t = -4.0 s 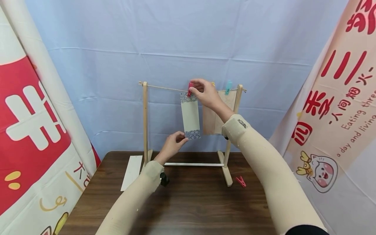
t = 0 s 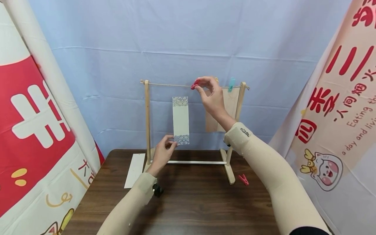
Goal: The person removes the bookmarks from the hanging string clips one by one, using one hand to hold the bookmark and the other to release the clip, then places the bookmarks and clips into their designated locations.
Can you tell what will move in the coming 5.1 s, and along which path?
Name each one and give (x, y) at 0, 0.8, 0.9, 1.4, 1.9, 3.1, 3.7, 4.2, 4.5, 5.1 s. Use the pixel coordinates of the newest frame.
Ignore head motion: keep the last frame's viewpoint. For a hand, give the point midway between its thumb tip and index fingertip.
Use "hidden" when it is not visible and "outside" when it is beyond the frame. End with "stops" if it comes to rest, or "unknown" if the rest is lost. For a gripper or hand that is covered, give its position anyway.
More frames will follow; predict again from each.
pale green bookmark with blue patterned ends: (181, 121) (180, 124) (179, 124) (177, 126) (177, 128) (174, 135) (172, 138) (170, 140) (169, 141) (166, 145)
red clothespin: (195, 85) (198, 91) (198, 92) (200, 97) (201, 102) (204, 117) (206, 124) (208, 127) (208, 129) (211, 134)
left hand: (181, 140) (180, 143) (180, 143) (178, 145) (178, 147) (174, 155) (172, 158) (171, 160) (170, 161) (166, 164)
right hand: (201, 84) (205, 90) (205, 91) (206, 95) (207, 100) (208, 115) (211, 121) (212, 125) (213, 127) (216, 132)

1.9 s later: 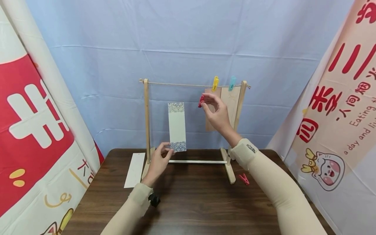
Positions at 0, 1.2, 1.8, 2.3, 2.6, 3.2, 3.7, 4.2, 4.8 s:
pale green bookmark with blue patterned ends: (177, 127) (174, 135) (172, 137) (170, 139) (169, 141) (166, 144) (162, 147) (158, 150) (154, 153)
red clothespin: (201, 101) (204, 117) (206, 123) (208, 127) (209, 128) (211, 134) (215, 136) (219, 141) (223, 146)
left hand: (178, 147) (174, 155) (172, 158) (171, 159) (170, 161) (166, 164) (161, 166) (158, 170) (154, 173)
right hand: (207, 99) (209, 115) (211, 121) (213, 125) (214, 127) (216, 132) (220, 134) (224, 138) (229, 143)

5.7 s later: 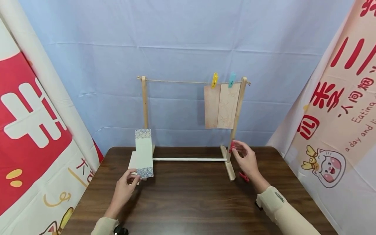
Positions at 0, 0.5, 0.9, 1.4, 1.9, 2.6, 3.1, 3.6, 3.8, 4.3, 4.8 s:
pale green bookmark with blue patterned ends: (144, 153) (139, 155) (136, 155) (131, 155) (131, 159) (130, 163) (131, 164) (130, 165) (130, 166) stops
red clothespin: (232, 148) (237, 150) (239, 152) (243, 154) (247, 157) (247, 161) (248, 165) (248, 166) (249, 168) (249, 170) (248, 171)
left hand: (144, 173) (139, 175) (135, 174) (130, 175) (128, 177) (127, 180) stops
right hand: (237, 145) (241, 149) (243, 150) (247, 154) (251, 156) (250, 161) (251, 165) (252, 167) (253, 168) stops

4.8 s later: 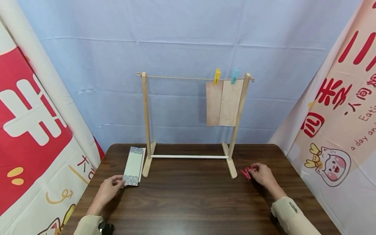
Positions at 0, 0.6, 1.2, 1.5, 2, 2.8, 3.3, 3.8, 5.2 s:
left hand: (129, 179) (130, 179) (130, 179) (130, 179) (131, 179) (130, 179) (130, 180) (132, 176) (147, 166)
right hand: (254, 168) (254, 169) (254, 169) (254, 169) (254, 168) (248, 161) (245, 159) (242, 155) (236, 147)

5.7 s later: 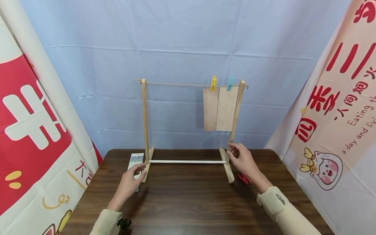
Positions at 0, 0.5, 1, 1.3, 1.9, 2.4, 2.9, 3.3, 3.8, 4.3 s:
left hand: (151, 167) (158, 164) (163, 161) (167, 159) (174, 154) (179, 151) (182, 149) (185, 147) (188, 144) (192, 140)
right hand: (232, 149) (230, 146) (228, 141) (227, 139) (226, 135) (225, 131) (223, 126) (223, 122) (223, 114) (221, 108)

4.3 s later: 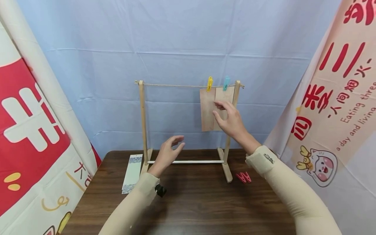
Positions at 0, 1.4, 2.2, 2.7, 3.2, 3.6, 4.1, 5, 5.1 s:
left hand: (189, 140) (200, 132) (205, 130) (208, 130) (210, 131) (210, 130) (212, 134) stops
right hand: (218, 107) (220, 87) (216, 83) stops

